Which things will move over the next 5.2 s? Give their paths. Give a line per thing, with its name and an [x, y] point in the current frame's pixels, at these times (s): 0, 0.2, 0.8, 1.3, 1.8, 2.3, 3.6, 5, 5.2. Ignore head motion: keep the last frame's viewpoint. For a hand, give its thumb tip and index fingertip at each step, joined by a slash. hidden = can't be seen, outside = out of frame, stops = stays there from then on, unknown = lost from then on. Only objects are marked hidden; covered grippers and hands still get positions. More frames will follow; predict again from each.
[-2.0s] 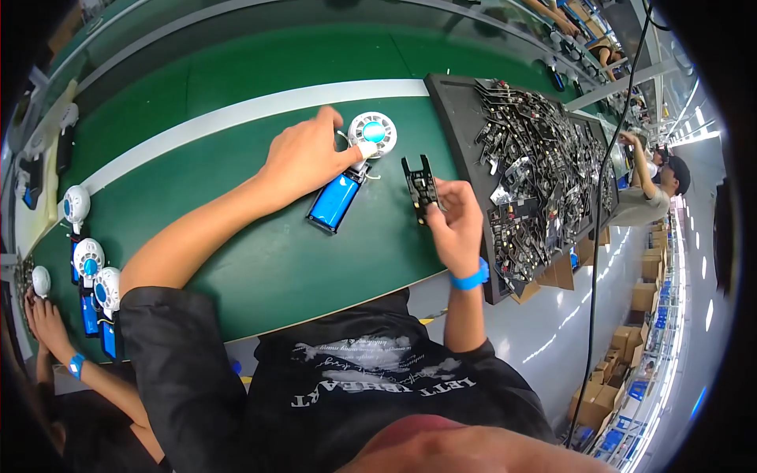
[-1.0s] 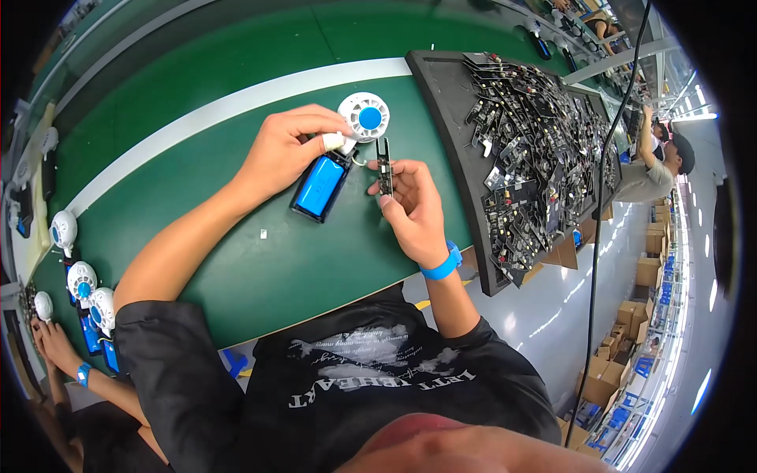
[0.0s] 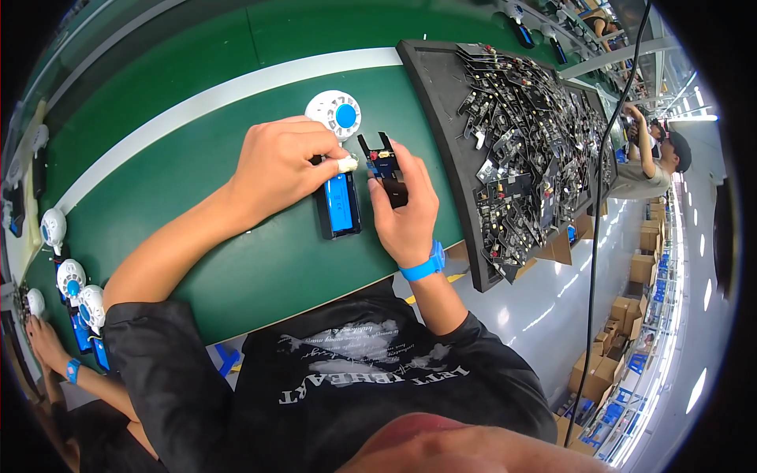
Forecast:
white handheld fan with blue battery: [337, 163] [341, 170] [338, 171] [338, 175] [332, 189] outside hidden hidden hidden
white handheld fan with blue battery: hidden hidden hidden hidden hidden hidden [249, 138] [349, 136] [354, 143]
black forked circuit board: [383, 168] [372, 168] [368, 168] [366, 169] [346, 198] hidden hidden hidden hidden
black forked circuit board: hidden hidden hidden hidden hidden hidden [522, 184] [419, 174] [382, 148]
left hand: [341, 159]/[335, 155] [348, 167]/[338, 163] [345, 168]/[336, 164] [348, 170]/[335, 166] [329, 179]/[349, 136] outside [262, 135]/[260, 87] [355, 125]/[361, 117] [354, 140]/[363, 132]
right hand: [374, 183]/[386, 140] [379, 183]/[372, 147] [380, 191]/[361, 152] [377, 194]/[356, 155] [355, 221]/[342, 181] [498, 226]/[507, 194] [523, 199]/[535, 176] [413, 189]/[418, 161] [383, 163]/[388, 125]

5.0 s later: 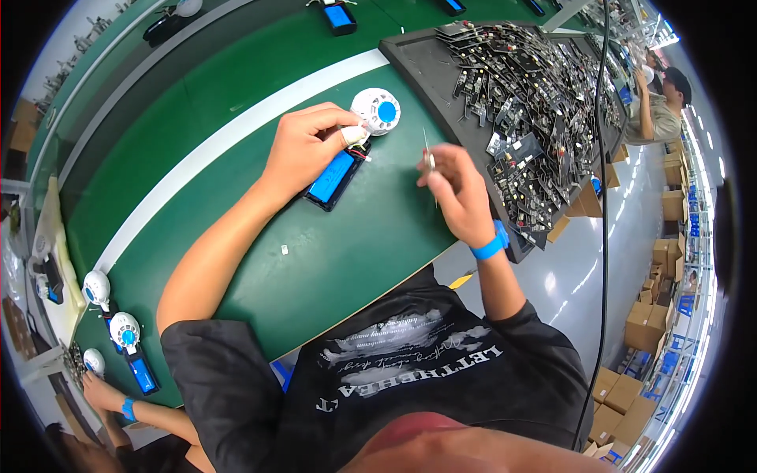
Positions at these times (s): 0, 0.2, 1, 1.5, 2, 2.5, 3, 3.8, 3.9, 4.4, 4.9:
white handheld fan with blue battery: [352, 148] [358, 154] [349, 165] [351, 179] [233, 38] [171, 11] [171, 11] hidden hidden hidden hidden
white handheld fan with blue battery: hidden hidden hidden hidden hidden [202, 65] [296, 126] [340, 138] [338, 139] [342, 151] [348, 174]
black forked circuit board: [429, 163] [388, 148] [376, 159] [374, 178] hidden hidden hidden hidden hidden hidden hidden
black forked circuit board: hidden hidden hidden hidden hidden hidden [497, 138] [384, 154] [380, 154] [382, 147] [393, 159]
left hand: [357, 134]/[361, 124] [359, 147]/[366, 139] [361, 161]/[358, 162] [361, 164]/[371, 132] [203, 42]/[203, 44] [222, 63]/[194, 67] [303, 123]/[290, 112] [323, 129]/[331, 119] [326, 130]/[332, 119] [340, 146]/[340, 142] [353, 168]/[344, 164]
right hand: [427, 179]/[425, 151] [392, 162]/[388, 125] [384, 171]/[375, 137] [386, 189]/[368, 158] [400, 169]/[392, 138] [406, 188]/[397, 157] [524, 160]/[509, 141] [393, 166]/[379, 127] [387, 165]/[372, 125] [382, 168]/[377, 123] [385, 169]/[389, 127]

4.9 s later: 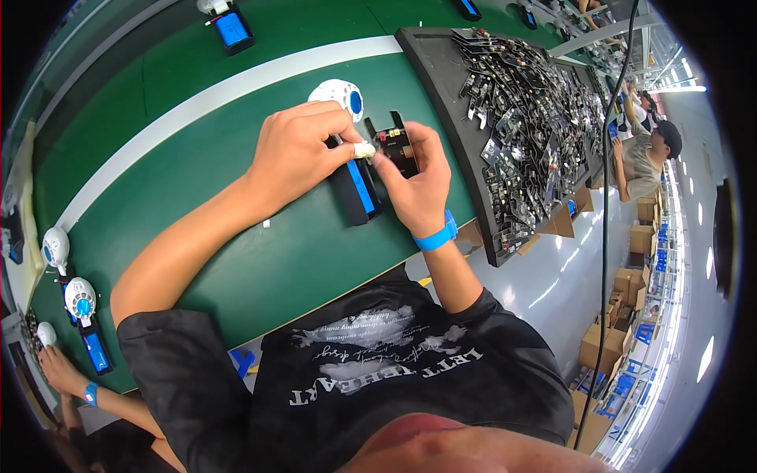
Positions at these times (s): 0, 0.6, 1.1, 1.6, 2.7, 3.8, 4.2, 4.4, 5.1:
white handheld fan with blue battery: [348, 151] [347, 155] [340, 152] [249, 22] hidden hidden hidden hidden hidden
white handheld fan with blue battery: [225, 20] [225, 20] [225, 20] [225, 20] [315, 90] [325, 147] [331, 164] [332, 166] [324, 167]
black forked circuit board: [394, 145] [372, 138] [360, 153] hidden hidden hidden hidden hidden hidden
black forked circuit board: hidden hidden hidden hidden [521, 210] [374, 158] [371, 152] [365, 156] [359, 156]
left hand: [354, 147]/[346, 141] [359, 148]/[347, 143] [345, 153]/[329, 145] [233, 20]/[224, 24] [299, 71]/[292, 43] [336, 135]/[339, 126] [337, 145]/[345, 139] [335, 151]/[343, 146] [329, 160]/[335, 153]
right hand: [384, 154]/[396, 112] [390, 166]/[372, 135] [389, 174]/[358, 146] [375, 169]/[371, 129] [517, 220]/[525, 199] [377, 157]/[370, 138] [371, 165]/[369, 130] [364, 169]/[364, 134] [359, 173]/[357, 135]

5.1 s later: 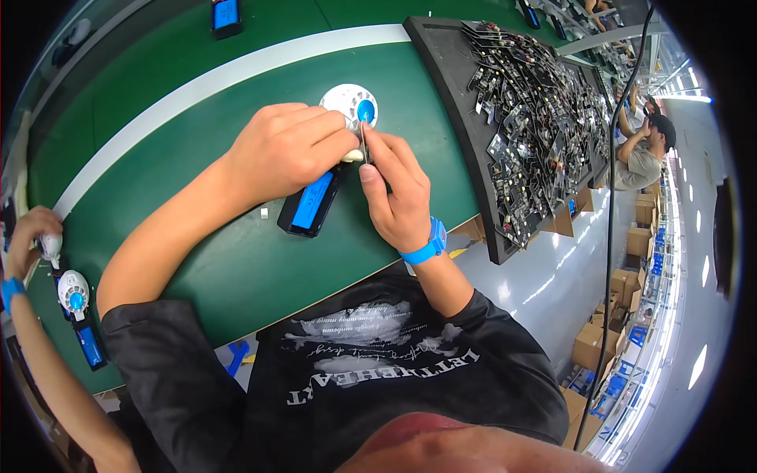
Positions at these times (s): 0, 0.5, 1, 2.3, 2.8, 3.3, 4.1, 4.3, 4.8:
white handheld fan with blue battery: [330, 158] [323, 170] [333, 177] hidden hidden hidden hidden hidden hidden
white handheld fan with blue battery: [226, 12] [226, 12] [226, 12] [302, 82] [302, 86] [282, 103] [318, 143] [318, 145] [320, 156]
black forked circuit board: [364, 148] [359, 169] [347, 179] hidden hidden hidden hidden hidden hidden
black forked circuit board: hidden hidden hidden [509, 210] [538, 214] [542, 189] [400, 132] [401, 137] [370, 145]
left hand: [333, 150]/[339, 143] [338, 162]/[341, 147] [340, 160]/[341, 129] [270, 63]/[266, 59] [297, 68]/[300, 53] [305, 70]/[307, 67] [338, 124]/[334, 117] [336, 127]/[330, 121] [344, 137]/[341, 132]
right hand: [364, 166]/[364, 126] [361, 181]/[350, 147] [353, 193]/[336, 156] [504, 224]/[521, 195] [521, 222]/[534, 189] [536, 197]/[543, 173] [403, 144]/[391, 111] [390, 150]/[396, 114] [371, 159]/[365, 115]

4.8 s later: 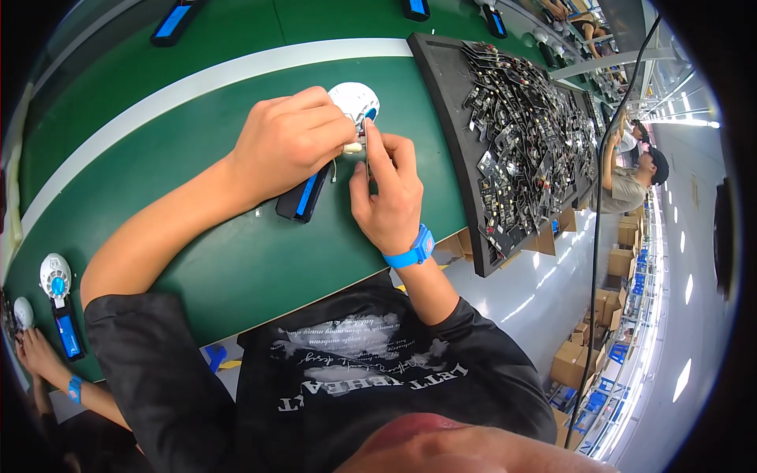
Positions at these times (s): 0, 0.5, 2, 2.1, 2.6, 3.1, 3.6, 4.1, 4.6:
white handheld fan with blue battery: [177, 17] [177, 17] [216, 65] [250, 72] [311, 135] [317, 137] [317, 139] [323, 151] [323, 153]
black forked circuit board: hidden hidden [495, 222] [515, 226] [381, 143] [367, 138] [387, 131] [356, 140] [354, 143]
left hand: [343, 141]/[341, 136] [337, 147]/[330, 139] [215, 54]/[193, 65] [249, 66]/[229, 71] [299, 111]/[299, 104] [320, 118]/[322, 116] [313, 117]/[317, 110] [332, 141]/[334, 135] [333, 148]/[334, 145]
right hand: [366, 166]/[365, 122] [363, 176]/[353, 130] [502, 238]/[503, 223] [512, 232]/[514, 217] [395, 150]/[388, 121] [374, 146]/[369, 113] [385, 150]/[385, 111] [358, 163]/[363, 117] [360, 173]/[362, 118]

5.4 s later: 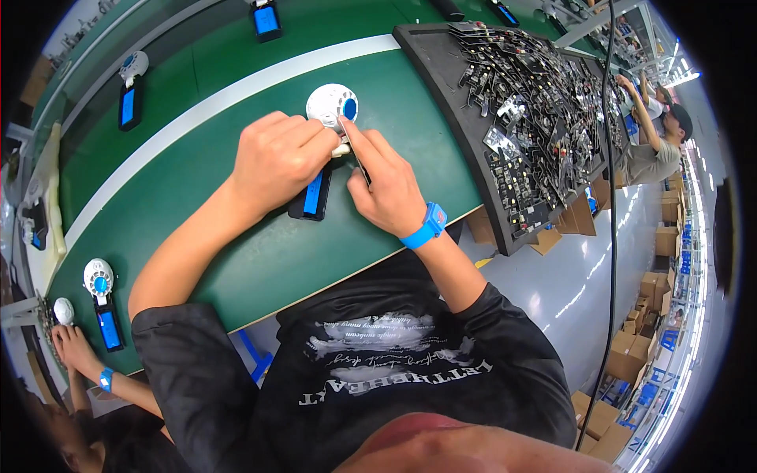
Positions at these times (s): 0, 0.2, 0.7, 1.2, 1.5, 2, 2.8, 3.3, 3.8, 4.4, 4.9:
white handheld fan with blue battery: [321, 151] [319, 152] [314, 164] [164, 28] outside hidden hidden hidden hidden hidden hidden
white handheld fan with blue battery: [264, 14] [264, 14] [264, 14] [264, 14] [254, 14] [270, 66] [303, 106] [327, 159] [332, 164] [326, 166] outside
black forked circuit board: [357, 160] [341, 147] hidden hidden hidden hidden hidden hidden hidden hidden hidden
black forked circuit board: hidden hidden hidden hidden hidden hidden [474, 152] [354, 141] [349, 137] [335, 159] hidden
left hand: [328, 145]/[319, 149] [325, 147]/[314, 149] [328, 171]/[338, 116] [162, 22]/[168, 21] [181, 36]/[169, 46] [264, 65]/[258, 74] [293, 85]/[294, 82] [327, 132]/[323, 129] [325, 140]/[320, 135] [321, 149]/[331, 121] outside
right hand: [365, 171]/[346, 117] [364, 172]/[337, 120] [352, 192]/[317, 148] [397, 216]/[396, 170] [493, 208]/[492, 181] [521, 124]/[508, 111] [480, 144]/[469, 113] [356, 131]/[345, 109] [352, 144]/[345, 116] [341, 177]/[328, 140] [490, 176]/[490, 139]

